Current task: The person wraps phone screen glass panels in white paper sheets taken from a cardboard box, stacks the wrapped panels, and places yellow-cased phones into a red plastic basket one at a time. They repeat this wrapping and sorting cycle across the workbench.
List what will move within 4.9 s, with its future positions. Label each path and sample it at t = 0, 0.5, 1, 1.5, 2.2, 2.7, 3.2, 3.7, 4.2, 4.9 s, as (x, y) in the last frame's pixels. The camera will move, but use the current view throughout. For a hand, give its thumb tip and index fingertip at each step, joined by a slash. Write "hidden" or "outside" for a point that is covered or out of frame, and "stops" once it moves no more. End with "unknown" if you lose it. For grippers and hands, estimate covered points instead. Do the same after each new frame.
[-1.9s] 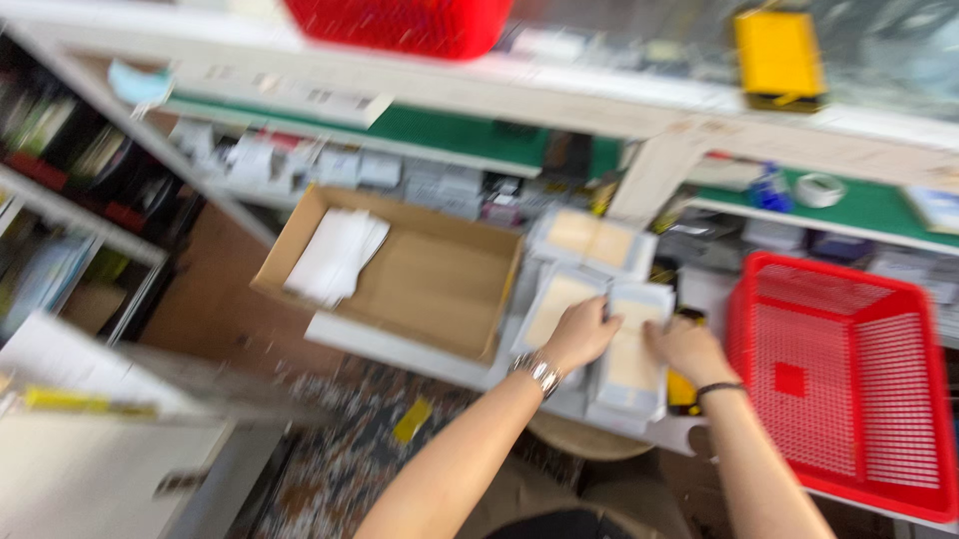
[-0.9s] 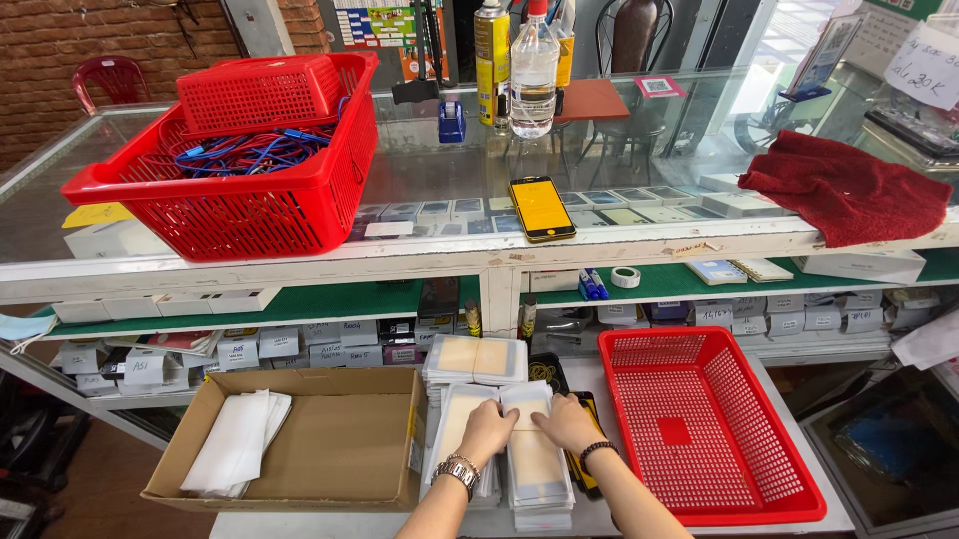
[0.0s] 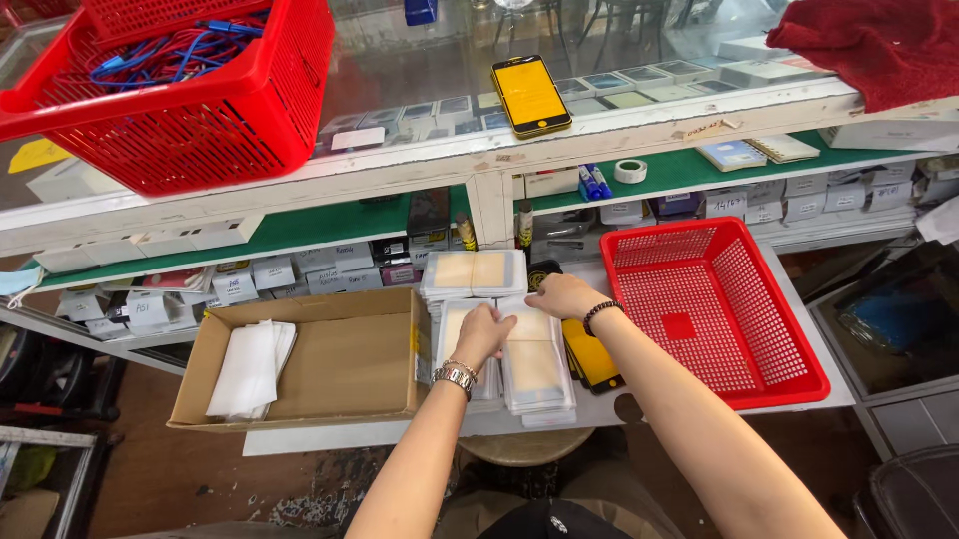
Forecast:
bundle of sleeved screen protectors: (532, 355) (530, 354) (531, 331) (541, 345) (536, 345) (517, 328) (509, 350) (487, 339) (533, 339) (536, 341)
thin rubber band: (530, 340) (526, 341) (522, 317) (532, 333) (526, 335) (519, 314) (514, 315) hidden hidden hidden
left hand: (515, 318)/(497, 318) (509, 329)/(498, 327) (495, 311)/(495, 306) (510, 323)/(505, 319) (510, 320)/(509, 322) (513, 307)/(512, 300) (516, 343)/(511, 310) (489, 334)/(486, 310) (527, 320)/(511, 310) (531, 326)/(498, 307)
right hand: (527, 303)/(544, 302) (538, 329)/(555, 322) (531, 302)/(537, 299) (534, 319)/(544, 312) (531, 327)/(541, 312) (523, 316)/(533, 291) (511, 312)/(518, 321) (579, 259)/(566, 260) (545, 320)/(555, 308) (544, 325)/(555, 313)

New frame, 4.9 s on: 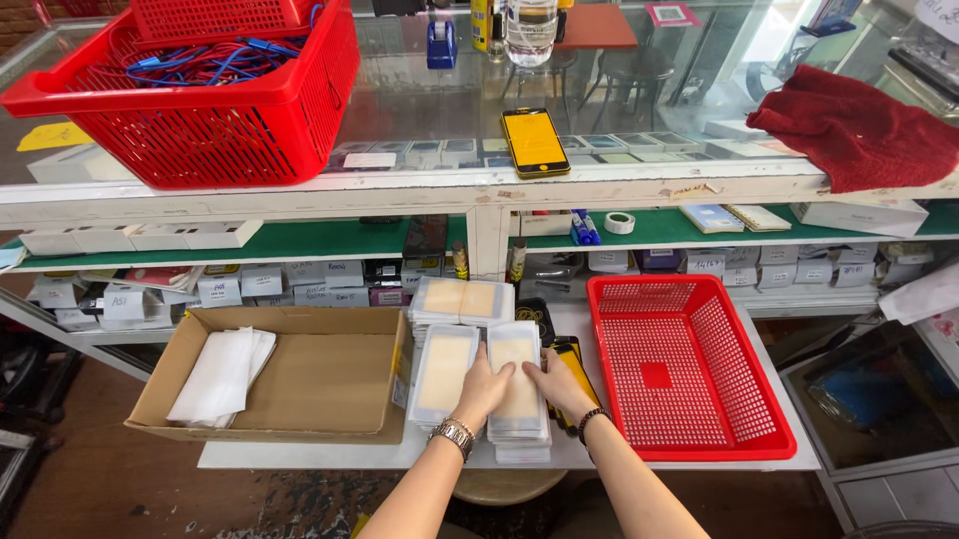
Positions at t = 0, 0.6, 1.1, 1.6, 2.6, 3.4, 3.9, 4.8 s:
yellow and black screen protector: hidden hidden hidden hidden (443, 373) (443, 373) (448, 366) (491, 356)
white paper sleeve: hidden hidden hidden hidden (443, 373) (443, 373) (448, 369) (490, 375)
left hand: (512, 364)/(481, 342) (517, 375)/(499, 361) (517, 375)/(499, 362) (517, 377)/(502, 363) (524, 371)/(499, 359) (510, 372)/(490, 365) (461, 381)/(420, 360) (497, 351)/(504, 350)
right hand: (525, 364)/(537, 354) (526, 367)/(537, 359) (526, 367)/(540, 356) (527, 366)/(544, 354) (556, 329)/(554, 328) (519, 384)/(551, 357) (500, 378)/(515, 357) (512, 369)/(510, 360)

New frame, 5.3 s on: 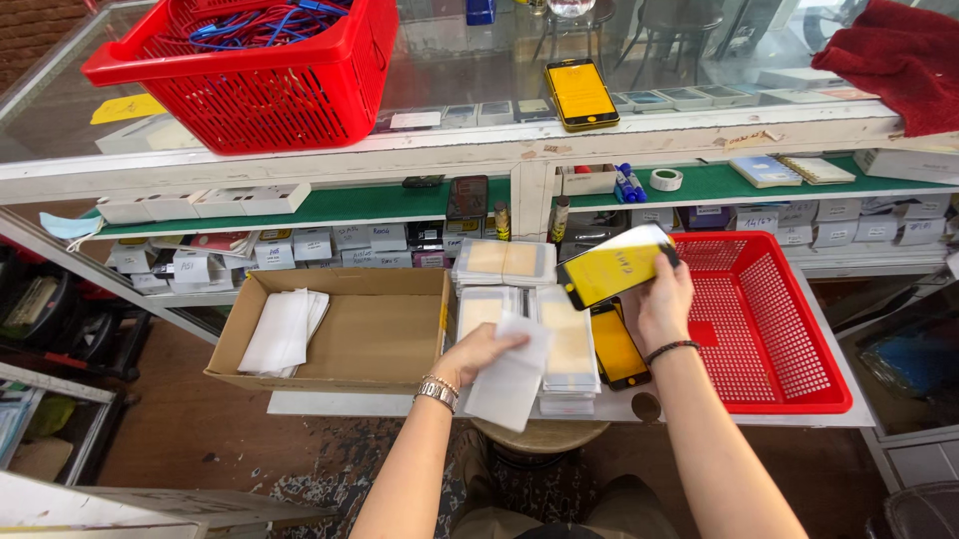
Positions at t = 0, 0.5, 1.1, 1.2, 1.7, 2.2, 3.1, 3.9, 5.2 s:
yellow and black screen protector: (616, 266) (709, 310) (659, 296) (611, 317) (584, 342) (580, 346) (580, 346) hidden hidden
white paper sleeve: (508, 371) (484, 333) (423, 319) (401, 325) (408, 338) (408, 338) (408, 338) hidden hidden
yellow and black screen protector: (481, 317) (481, 317) (481, 317) (481, 317) (481, 317) (483, 307) (549, 289) (572, 343) (572, 340)
white paper sleeve: (481, 317) (481, 317) (481, 317) (481, 317) (481, 317) (483, 307) (513, 361) (411, 338) (407, 338)
yellow 9D screen protector: hidden hidden hidden hidden hidden hidden hidden (494, 336) (500, 310)
white paper sleeve: hidden hidden hidden hidden hidden hidden hidden (494, 336) (500, 310)
left hand: (524, 337)/(525, 338) (473, 305)/(471, 295) (412, 298)/(402, 289) (394, 303)/(381, 292) (474, 302)/(459, 280) (497, 313)/(474, 292) (529, 332)/(526, 332) (414, 335)/(363, 302) (496, 278)/(501, 276)
right hand: (648, 259)/(645, 254) (735, 327)/(762, 314) (694, 305)/(700, 283) (646, 302)/(640, 280) (579, 315)/(599, 286) (561, 320)/(587, 287) (591, 256)/(586, 254) (591, 307)/(613, 285) (515, 337)/(508, 331)

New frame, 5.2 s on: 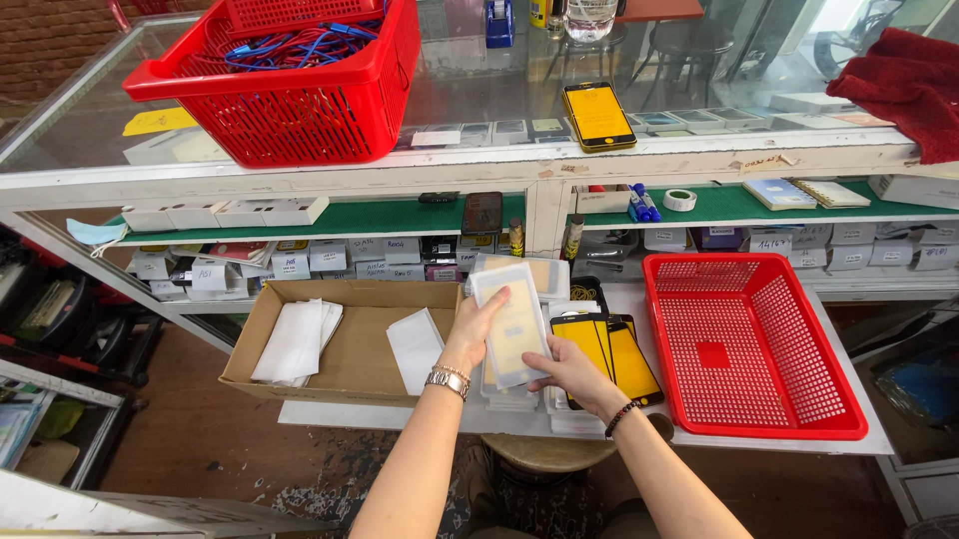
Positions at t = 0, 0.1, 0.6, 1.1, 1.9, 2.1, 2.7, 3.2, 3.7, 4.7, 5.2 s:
yellow 9D screen protector: (511, 325) (520, 314) (574, 293) (583, 358) (580, 364) (580, 364) (580, 364) hidden hidden hidden hidden
white paper sleeve: (511, 325) (520, 324) (530, 382) (419, 350) (418, 354) (418, 354) (418, 354) hidden hidden hidden hidden
yellow 9D screen protector: hidden hidden (505, 339) (505, 339) (505, 350) (511, 326) (535, 325) (598, 355) (587, 364) stops
white paper sleeve: hidden hidden (505, 339) (505, 339) (505, 349) (511, 326) (531, 346) (410, 340) stops
yellow and black screen protector: hidden hidden hidden hidden hidden hidden hidden (508, 353) (508, 353) (534, 302) (601, 317)
white paper sleeve with red mark: hidden hidden hidden hidden hidden hidden hidden (508, 353) (508, 353) (534, 323) (464, 345)
left hand: (508, 293)/(513, 292) (517, 299)/(521, 300) (545, 354)/(542, 351) (411, 331)/(398, 314) (516, 343)/(484, 322) (513, 313)/(499, 305) (542, 322)/(545, 321) (411, 315)/(407, 304) (493, 326)/(479, 308) (530, 303)/(535, 310) (474, 320)/(478, 315)
right hand: (526, 353)/(519, 347) (528, 346)/(521, 343) (603, 271)/(596, 271) (587, 327)/(596, 300) (552, 338)/(553, 324) (537, 335)/(552, 312) (565, 309)/(561, 307) (615, 325)/(620, 299) (577, 338)/(598, 306) (544, 334)/(536, 326) (614, 284)/(623, 265)

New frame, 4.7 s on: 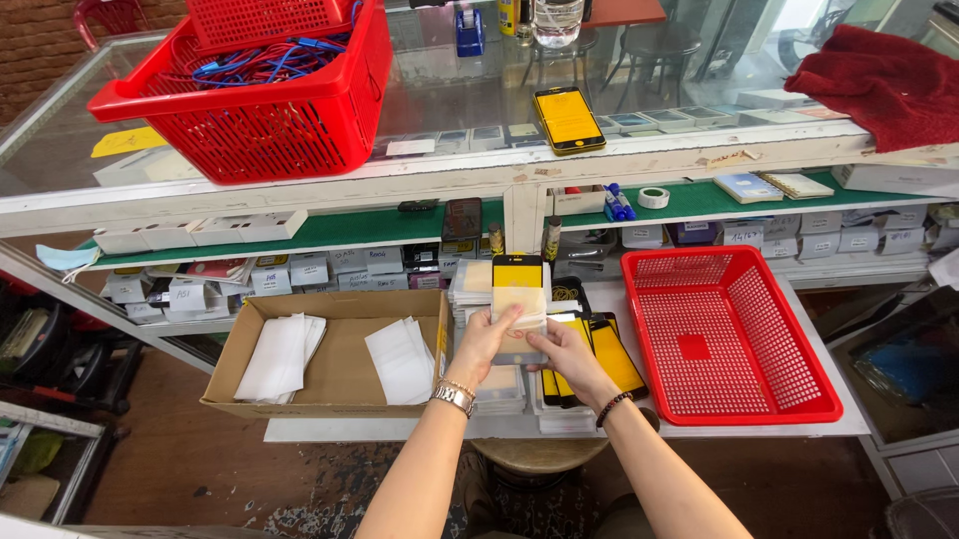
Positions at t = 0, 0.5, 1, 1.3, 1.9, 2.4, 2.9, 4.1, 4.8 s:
yellow and black screen protector: (517, 304) (584, 315) (573, 355) (569, 355) (569, 355) (569, 355) (569, 355) hidden hidden
white paper sleeve with red mark: (518, 325) (450, 351) (412, 361) (402, 365) (402, 365) (402, 365) (402, 365) hidden hidden
yellow and black screen protector: hidden (498, 356) (498, 356) (498, 356) (488, 340) (495, 317) (522, 340) (561, 356) (568, 360)
white paper sleeve: hidden (498, 356) (498, 356) (498, 356) (488, 340) (495, 317) (517, 349) (411, 357) (396, 358)
yellow and black screen protector: hidden hidden hidden hidden hidden hidden hidden (501, 357) (487, 328)
white paper sleeve: hidden hidden hidden hidden hidden hidden hidden (501, 357) (487, 328)
left hand: (515, 306)/(520, 312) (460, 325)/(464, 320) (423, 339)/(384, 313) (507, 352)/(473, 334) (487, 336)/(462, 327) (485, 285)/(488, 283) (531, 328)/(530, 331) (413, 335)/(379, 311) (487, 314)/(481, 306)
right hand: (530, 335)/(521, 328) (596, 283)/(604, 263) (567, 342)/(577, 309) (561, 342)/(572, 311) (550, 345)/(566, 313) (517, 344)/(512, 336) (549, 299)/(544, 301) (561, 344)/(574, 313) (538, 345)/(552, 315)

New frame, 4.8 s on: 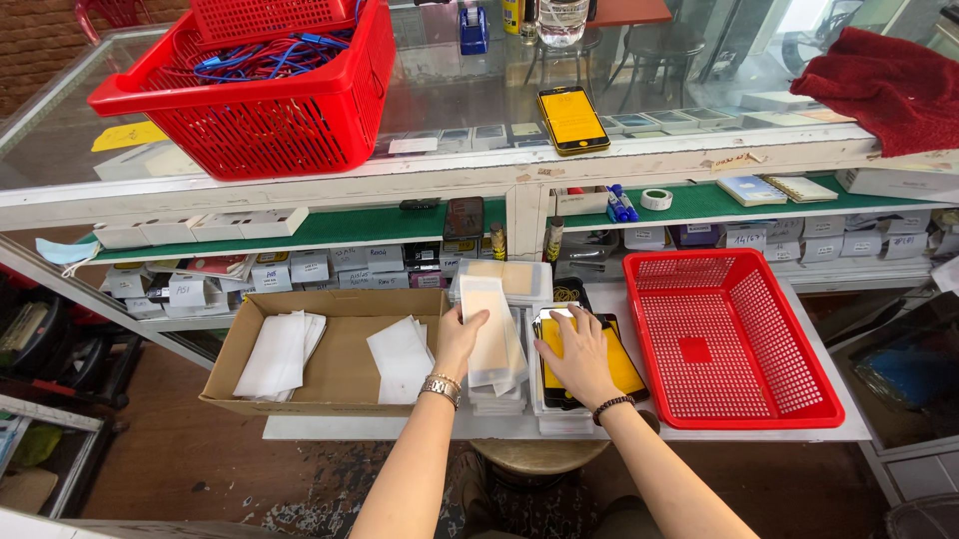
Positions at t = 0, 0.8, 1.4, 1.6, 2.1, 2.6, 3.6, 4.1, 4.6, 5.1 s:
yellow and black screen protector: (487, 328) (505, 283) (527, 319) (547, 323) (534, 330) (595, 301) (571, 364) (571, 364) (571, 364) hidden
white paper sleeve: (487, 328) (505, 284) (525, 324) (545, 334) (523, 366) (446, 329) (394, 354) (394, 354) (394, 354) hidden
yellow and black screen protector: hidden (480, 348) (480, 348) (480, 348) (480, 348) (480, 348) (480, 320) (496, 323) (584, 299) (559, 355)
white paper sleeve: hidden (480, 348) (480, 348) (480, 348) (480, 348) (480, 348) (480, 320) (495, 334) (445, 356) (395, 353)
left hand: (488, 314)/(481, 306) (493, 261)/(496, 256) (535, 302)/(534, 307) (548, 314)/(547, 317) (531, 346)/(532, 328) (456, 322)/(458, 315) (487, 300)/(486, 291) (511, 307)/(516, 304) (470, 327)/(471, 327) (408, 337)/(370, 317)
right hand: (538, 346)/(553, 315) (526, 325)/(519, 322) (564, 281)/(557, 282) (574, 263)/(566, 268) (606, 237)/(598, 238) (612, 270)/(618, 254) (540, 326)/(554, 306) (529, 325)/(523, 321) (612, 251)/(610, 243) (573, 330)/(582, 302)

